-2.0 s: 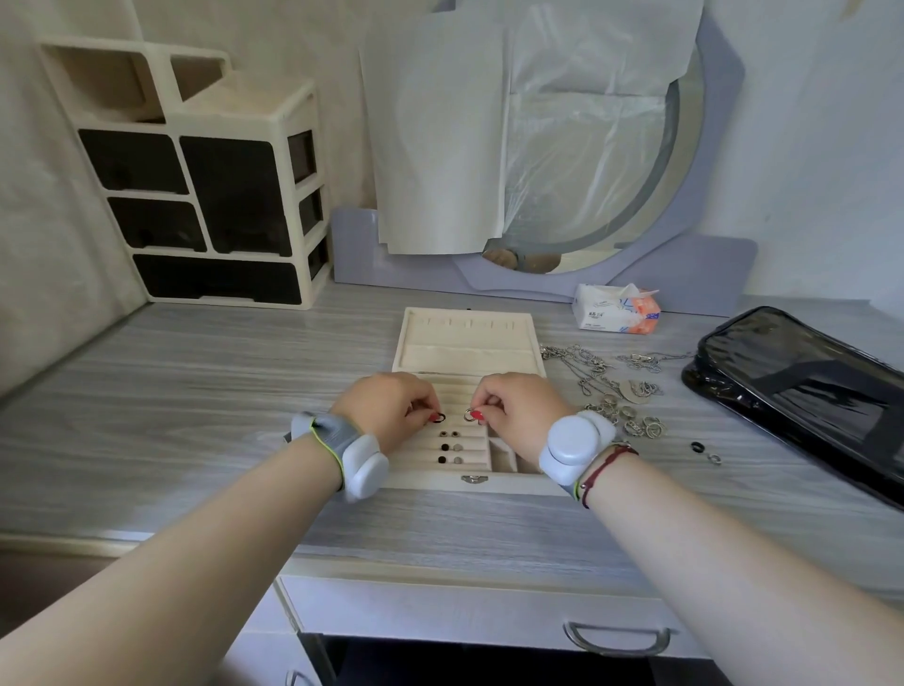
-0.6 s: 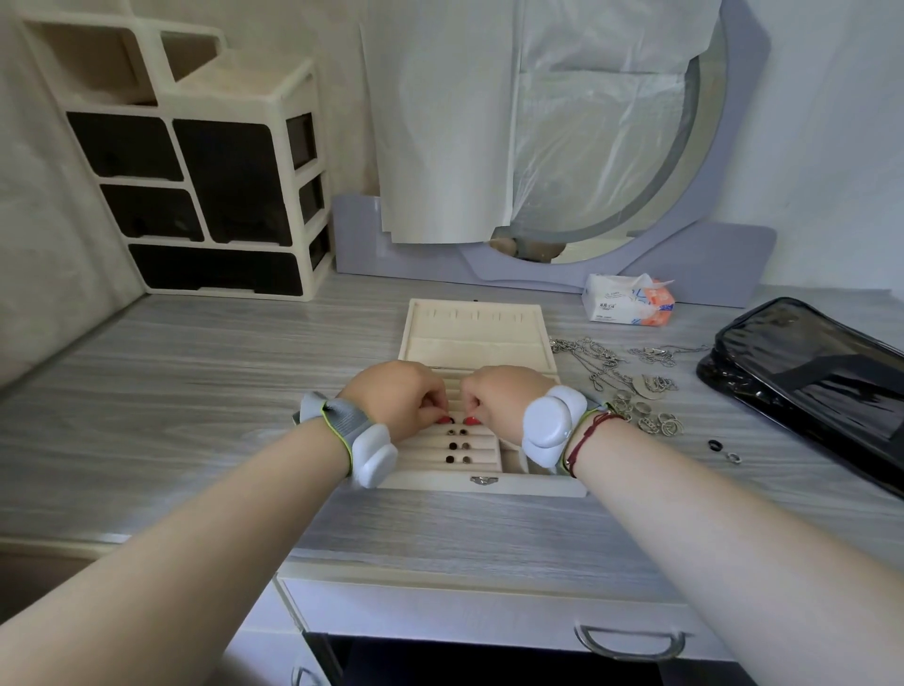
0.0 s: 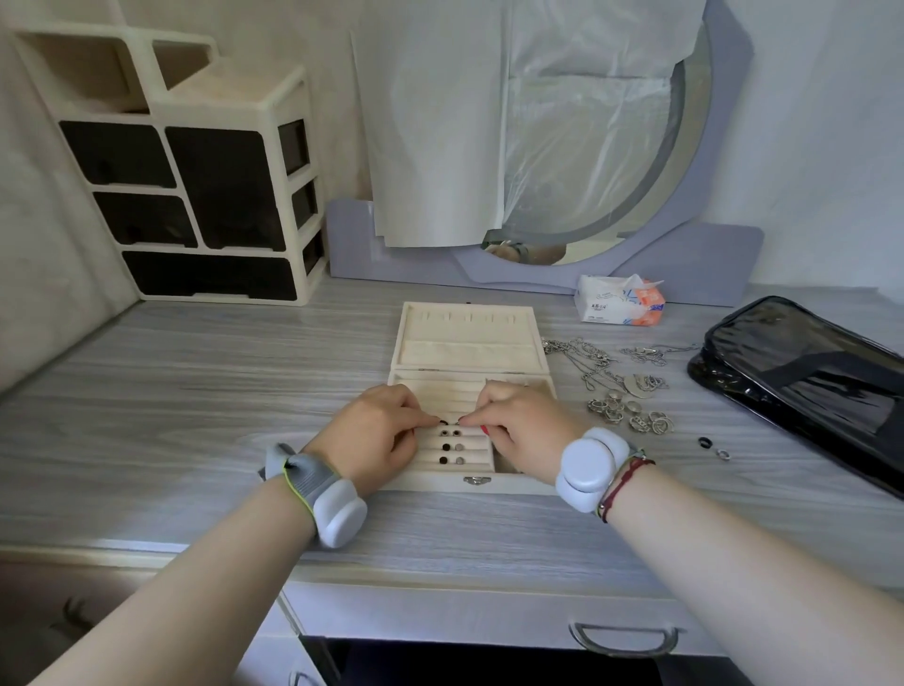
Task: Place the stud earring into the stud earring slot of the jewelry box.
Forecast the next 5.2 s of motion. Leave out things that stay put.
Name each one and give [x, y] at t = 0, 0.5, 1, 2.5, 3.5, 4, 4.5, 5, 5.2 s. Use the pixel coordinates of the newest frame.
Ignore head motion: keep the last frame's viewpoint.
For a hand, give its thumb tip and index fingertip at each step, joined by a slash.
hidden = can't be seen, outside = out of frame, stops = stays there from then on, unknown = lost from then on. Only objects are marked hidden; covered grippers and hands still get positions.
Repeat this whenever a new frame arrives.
small black earring: [705, 443] [705, 443] [705, 443] [695, 438] [649, 409] [478, 394] [438, 394] [435, 404] [436, 403]
small silver earring: [722, 454] [722, 454] [722, 454] [726, 454] [732, 454] [684, 422] [490, 396] [463, 402] [458, 404]
left hand: [409, 428]/[440, 423] [414, 396]/[443, 393] [640, 422]/[639, 436] [700, 436]/[694, 427] [643, 414]/[656, 407] [480, 393]/[480, 390] [437, 396]/[442, 393] [437, 406]/[439, 401] [436, 407]/[440, 402]
right hand: [486, 422]/[460, 423] [559, 407]/[527, 402] [740, 460]/[721, 446] [720, 459]/[726, 454] [735, 459]/[724, 445] [693, 428]/[676, 425] [496, 401]/[487, 397] [470, 398]/[462, 403] [466, 401]/[458, 407]

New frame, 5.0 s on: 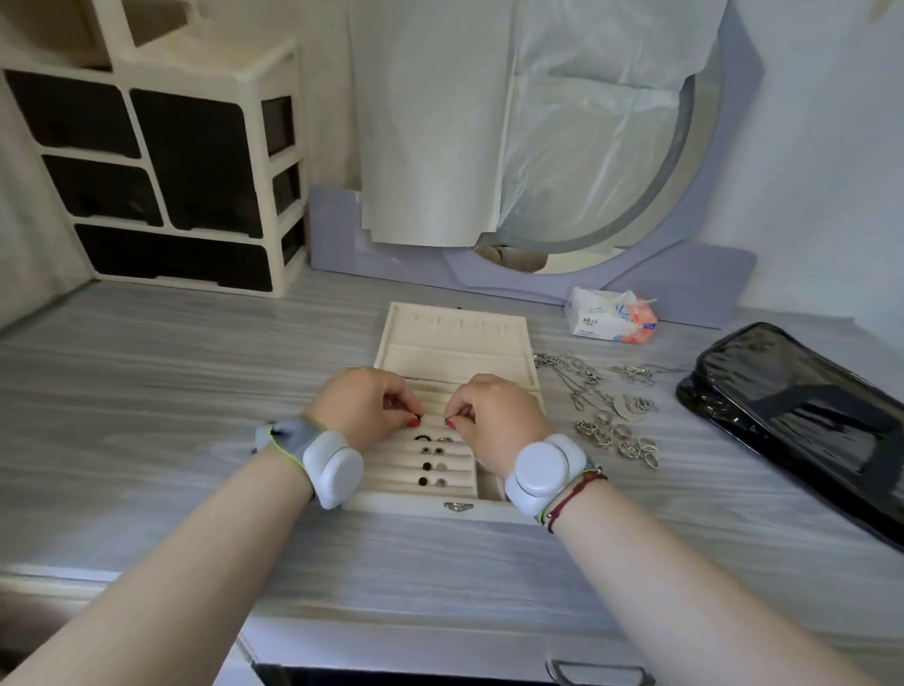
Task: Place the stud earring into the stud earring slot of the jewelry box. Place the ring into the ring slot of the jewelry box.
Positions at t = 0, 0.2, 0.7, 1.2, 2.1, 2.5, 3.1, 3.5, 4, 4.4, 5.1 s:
left hand: [420, 421]/[422, 415] [419, 421]/[423, 416] [418, 418]/[422, 415] [422, 421]/[422, 417] [416, 422]/[421, 423] [408, 423]/[418, 416] [394, 422]/[417, 421] [392, 424]/[418, 419] [400, 417]/[418, 417] [506, 400]/[511, 405] [631, 447]/[638, 445]
right hand: [456, 413]/[446, 418] [451, 417]/[442, 422] [450, 417]/[444, 422] [451, 418]/[445, 426] [463, 434]/[441, 430] [463, 444]/[440, 404] [468, 447]/[444, 421] [471, 455]/[452, 423] [635, 444]/[610, 426] [679, 456]/[670, 454] [646, 465]/[652, 460]

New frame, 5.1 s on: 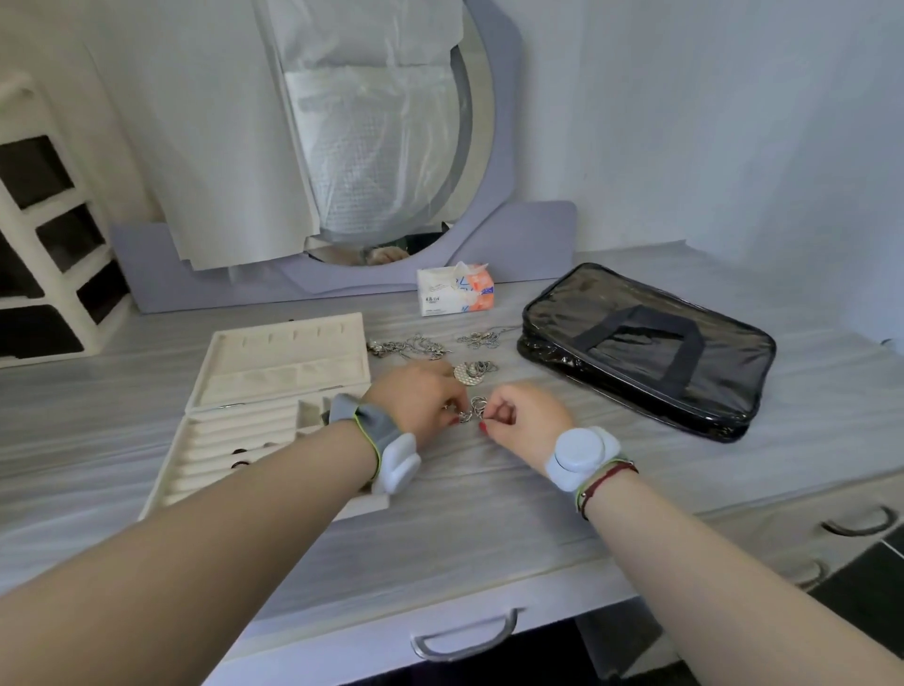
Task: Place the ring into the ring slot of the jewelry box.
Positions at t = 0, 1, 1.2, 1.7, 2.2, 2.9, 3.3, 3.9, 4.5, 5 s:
thin silver ring: [459, 410] [327, 428] [303, 445] [302, 487] [309, 488] hidden hidden hidden [306, 495] [306, 495]
silver band ring: [482, 419] [491, 409] [475, 409] [326, 475] [334, 484] hidden hidden hidden [337, 489] [337, 489]
silver ring: hidden hidden hidden hidden hidden hidden hidden [486, 409] [466, 412] [364, 465]
ornate silver ring: hidden hidden hidden hidden hidden hidden hidden [464, 409] [342, 419] [300, 447]
left hand: [460, 412]/[469, 408] [329, 427]/[324, 433] [301, 449]/[297, 434] [304, 479]/[310, 447] [310, 485]/[316, 457] [373, 433]/[386, 426] [452, 419]/[457, 408] [471, 414]/[463, 402] [348, 424]/[343, 413] [309, 449]/[304, 438]
right hand: [483, 424]/[484, 418] [489, 415]/[500, 417] [474, 413]/[485, 404] [335, 479]/[320, 466] [340, 475]/[321, 446] [500, 408]/[486, 398] [498, 407]/[496, 400] [490, 405]/[493, 403] [467, 411]/[469, 409] [370, 455]/[366, 457]

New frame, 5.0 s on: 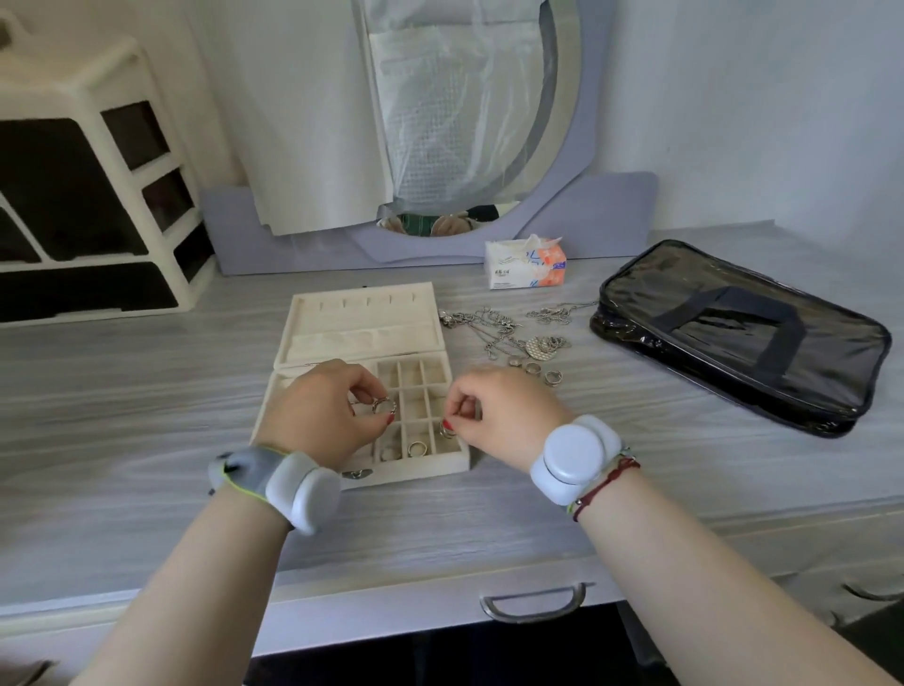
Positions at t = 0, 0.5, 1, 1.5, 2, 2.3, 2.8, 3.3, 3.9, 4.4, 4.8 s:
silver ring: hidden hidden hidden hidden hidden hidden [526, 359] [527, 362] [416, 365] [399, 385] [419, 404]
wide silver ring: [552, 378] [552, 378] [552, 378] [552, 378] [552, 378] [552, 378] [547, 377] [542, 377] [538, 377] [452, 381] [438, 399]
left hand: [391, 409]/[388, 398] [395, 401]/[392, 390] [385, 404]/[387, 411] [386, 401]/[393, 409] [401, 383]/[396, 388] [474, 373]/[475, 372] [538, 367]/[544, 345] [537, 372]/[538, 359] [418, 372]/[416, 365] [404, 388]/[397, 382] [423, 401]/[420, 394]
right hand: [450, 419]/[447, 421] [446, 422]/[444, 424] [447, 412]/[448, 416] [523, 361]/[517, 365] [558, 361]/[550, 356] [566, 364]/[560, 358] [539, 387]/[550, 369] [541, 375]/[546, 367] [530, 386]/[540, 373] [449, 387]/[452, 377] [434, 404]/[438, 393]

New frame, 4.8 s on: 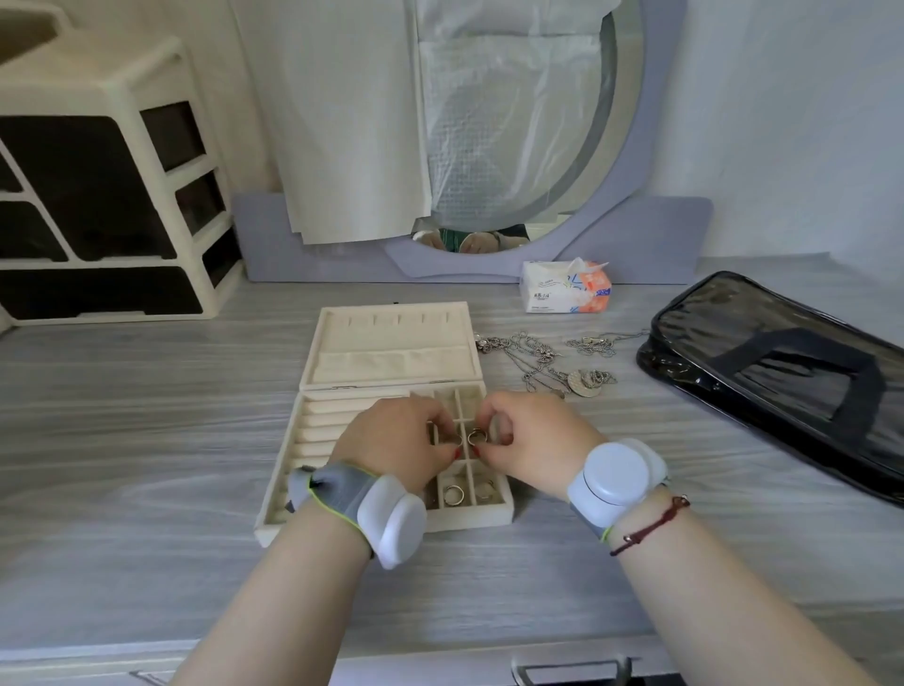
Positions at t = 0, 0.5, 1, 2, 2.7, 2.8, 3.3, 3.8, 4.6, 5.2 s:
thin silver ring: hidden hidden hidden [534, 409] [541, 407] [542, 406] [550, 394] [549, 394] [546, 399] [420, 391]
decorated silver ring: hidden hidden hidden [545, 401] [549, 397] [547, 396] [552, 384] [551, 385] [550, 385] [497, 380]
left hand: [460, 439]/[456, 430] [455, 426]/[454, 418] [516, 395]/[527, 386] [533, 410]/[534, 410] [540, 407]/[544, 406] [538, 408]/[545, 409] [547, 401]/[550, 396] [554, 402]/[553, 377] [552, 404]/[549, 391] [420, 394]/[427, 385]
right hand: [471, 443]/[476, 430] [523, 396]/[512, 397] [579, 386]/[571, 384] [550, 394]/[548, 395] [550, 397]/[549, 394] [553, 397]/[549, 394] [554, 386]/[555, 386] [551, 388]/[551, 388] [553, 387]/[548, 385] [499, 388]/[501, 385]

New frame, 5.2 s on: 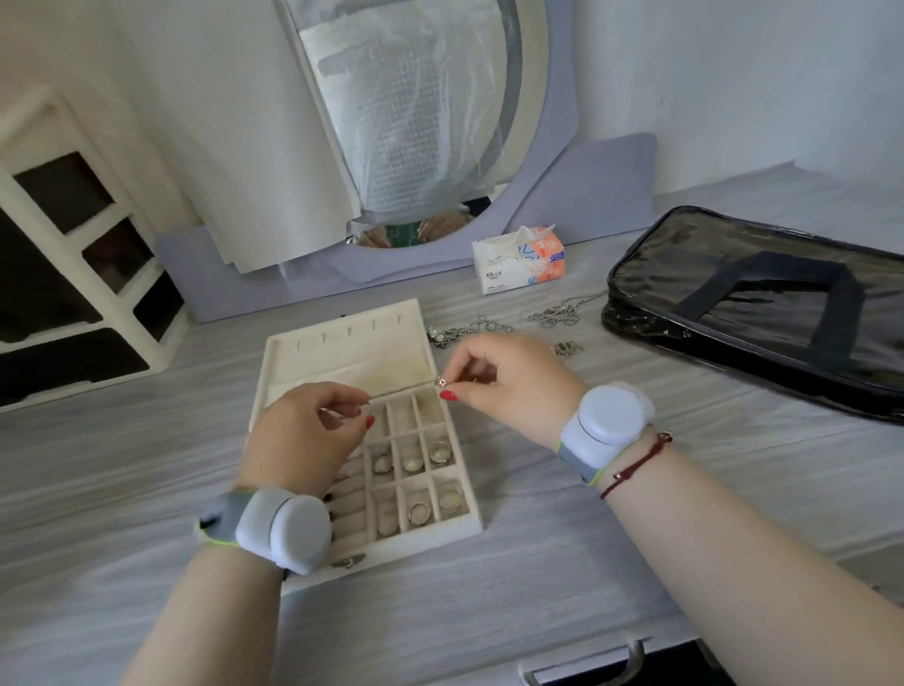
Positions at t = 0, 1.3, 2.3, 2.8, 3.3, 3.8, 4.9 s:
decorated silver ring: [441, 382] [404, 422] [404, 422] [404, 422] [404, 422] hidden hidden
silver ring: hidden [484, 402] [474, 379] [383, 400] [385, 409] [403, 413] hidden
patterned silver ring: hidden [506, 406] [492, 393] [437, 401] [422, 407] [425, 409] hidden
left hand: [368, 412]/[373, 401] [397, 393]/[407, 389] [479, 380]/[476, 370] [389, 405]/[384, 400] [390, 412]/[387, 402] [406, 416]/[403, 406] [506, 396]/[522, 387]
right hand: [447, 389]/[448, 385] [516, 348]/[498, 350] [498, 400]/[493, 402] [445, 410]/[442, 408] [430, 406]/[425, 412] [429, 409]/[429, 411] [541, 366]/[525, 365]

